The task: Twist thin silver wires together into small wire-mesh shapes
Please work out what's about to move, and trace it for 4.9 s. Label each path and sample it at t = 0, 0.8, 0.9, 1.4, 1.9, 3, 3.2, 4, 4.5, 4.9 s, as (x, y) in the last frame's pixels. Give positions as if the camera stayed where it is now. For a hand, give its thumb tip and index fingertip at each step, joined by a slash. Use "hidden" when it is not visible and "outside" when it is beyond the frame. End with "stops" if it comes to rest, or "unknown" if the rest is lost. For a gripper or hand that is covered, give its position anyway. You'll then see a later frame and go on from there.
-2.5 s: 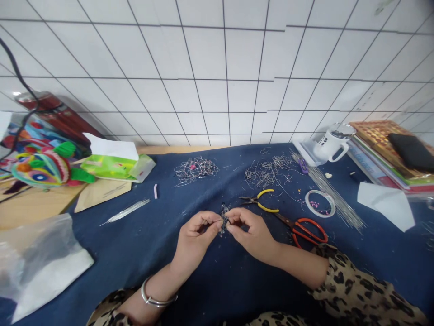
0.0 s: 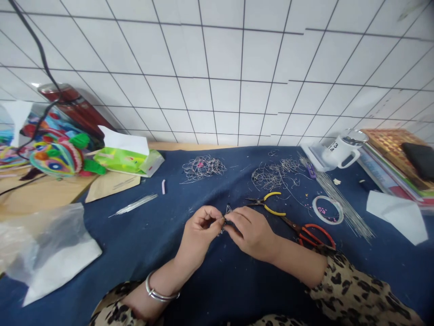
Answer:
left hand: (223, 219)/(220, 218) (222, 218)/(222, 217) (222, 218)/(223, 217) (225, 223)/(224, 219) (224, 221)/(225, 222) (224, 221)/(226, 223) (225, 221)/(226, 223) (224, 221)/(228, 221) stops
right hand: (230, 227)/(225, 219) (233, 220)/(228, 219) (233, 220)/(228, 219) (234, 219)/(228, 218) (235, 219)/(229, 218) (236, 219)/(229, 218) (237, 219)/(229, 218) (235, 217)/(232, 221) stops

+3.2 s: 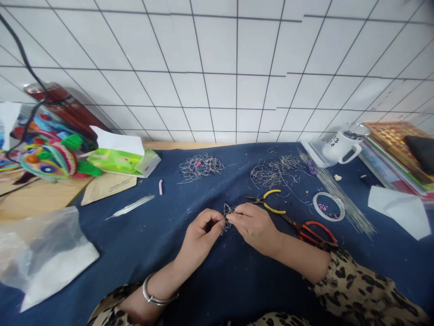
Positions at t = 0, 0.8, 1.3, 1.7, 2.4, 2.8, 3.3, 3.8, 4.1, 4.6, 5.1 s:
small silver wire-mesh piece: (227, 217) (227, 220) (225, 223) (227, 226) (226, 227) (226, 227) (227, 231) (227, 232) (225, 229) (222, 225) (226, 224)
right hand: (235, 219)/(227, 218) (233, 217)/(230, 221) (232, 217)/(229, 221) (231, 219)/(228, 222) (230, 222)/(226, 224) (229, 223)/(224, 226) (230, 223)/(225, 225) (231, 222)/(224, 223) (229, 222)/(225, 225) (227, 225)/(224, 225) (232, 221)/(226, 223)

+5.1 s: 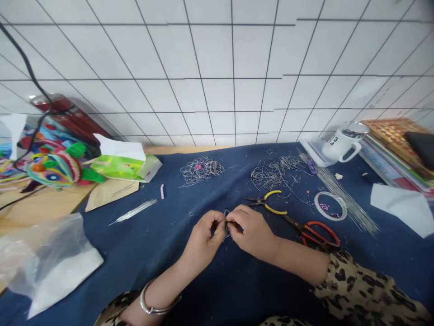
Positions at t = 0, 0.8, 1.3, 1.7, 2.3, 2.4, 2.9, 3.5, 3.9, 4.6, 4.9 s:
small silver wire-mesh piece: (227, 226) (226, 224) (226, 235) (227, 236) (226, 241) (224, 240) (230, 234) (229, 249) (226, 248) (227, 249) (231, 247)
left hand: (222, 223)/(224, 227) (230, 229)/(229, 224) (226, 224)/(227, 225) (225, 224)/(229, 224) (224, 225)/(225, 230) (223, 224)/(223, 229) (223, 230)/(226, 231) stops
right hand: (232, 223)/(227, 225) (230, 222)/(231, 221) (232, 220)/(232, 220) (233, 222)/(228, 225) (228, 226)/(229, 223) (228, 224)/(229, 221) (239, 222)/(229, 226) (240, 217)/(235, 221) (242, 237)/(237, 237) (235, 232)/(223, 228) (235, 222)/(223, 221)

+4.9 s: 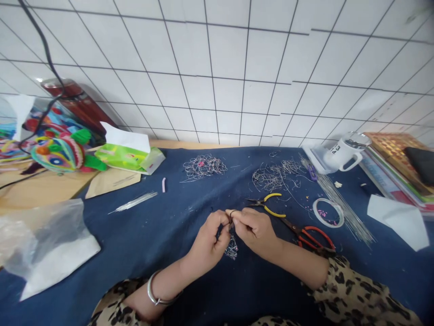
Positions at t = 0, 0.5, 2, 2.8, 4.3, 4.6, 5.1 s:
small silver wire-mesh piece: (231, 244) (234, 247) (232, 235) (230, 239) (225, 239) (226, 238) (222, 237)
left hand: (226, 227)/(229, 230) (228, 229)/(230, 232) (227, 238)/(242, 223) (226, 233)/(232, 231) (228, 228)/(232, 231) (224, 229)/(230, 234) (225, 224)/(226, 230)
right hand: (236, 221)/(225, 218) (233, 219)/(227, 218) (239, 229)/(238, 233) (236, 230)/(236, 235) (236, 232)/(239, 239) (236, 232)/(240, 240) (234, 230)/(230, 235)

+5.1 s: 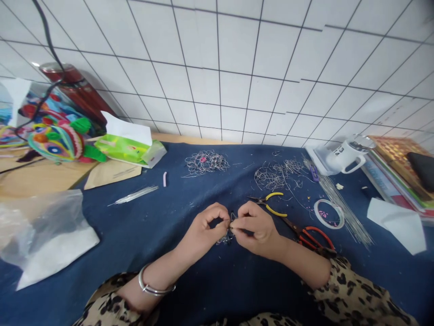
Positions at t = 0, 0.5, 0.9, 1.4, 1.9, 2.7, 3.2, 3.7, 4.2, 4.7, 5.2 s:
small silver wire-mesh piece: (226, 235) (229, 234) (228, 233) (229, 231) (224, 228) (225, 216) (229, 213) (237, 216) (234, 208) (232, 204) (235, 206)
left hand: (228, 221)/(229, 227) (231, 224)/(233, 227) (230, 223)/(232, 226) (229, 224)/(231, 226) (229, 225)/(234, 224) (225, 226)/(235, 225) (227, 227)/(229, 229) (229, 225)/(233, 222) (225, 213)/(223, 216) (224, 213)/(223, 215) (230, 220)/(230, 223)
right hand: (237, 228)/(233, 233) (243, 215)/(245, 219) (256, 201)/(260, 206) (265, 194)/(269, 197) (246, 211)/(251, 216) (237, 235)/(236, 228) (244, 228)/(239, 228) (246, 213)/(245, 214) (249, 206)/(248, 207) (240, 214)/(240, 215) (240, 210)/(240, 216)

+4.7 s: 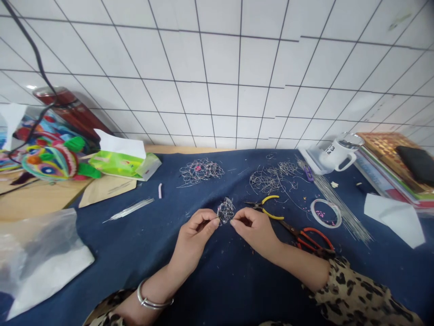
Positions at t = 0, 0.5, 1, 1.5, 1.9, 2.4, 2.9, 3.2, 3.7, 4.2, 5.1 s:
left hand: (218, 221)/(218, 223) (224, 228)/(224, 230) (215, 219)/(214, 222) (216, 219)/(215, 222) (216, 219)/(215, 222) (217, 219)/(216, 222) (218, 219)/(218, 222) (221, 224)/(219, 222) (221, 224)/(218, 220) (222, 221)/(227, 218) (210, 211)/(206, 209)
right hand: (234, 221)/(234, 222) (234, 217)/(234, 222) (239, 211)/(239, 216) (238, 213)/(238, 217) (241, 209)/(241, 214) (240, 210)/(236, 213) (236, 218)/(235, 216) (236, 221)/(233, 214) (235, 222)/(232, 217) (235, 223)/(231, 215) (226, 246)/(218, 238)

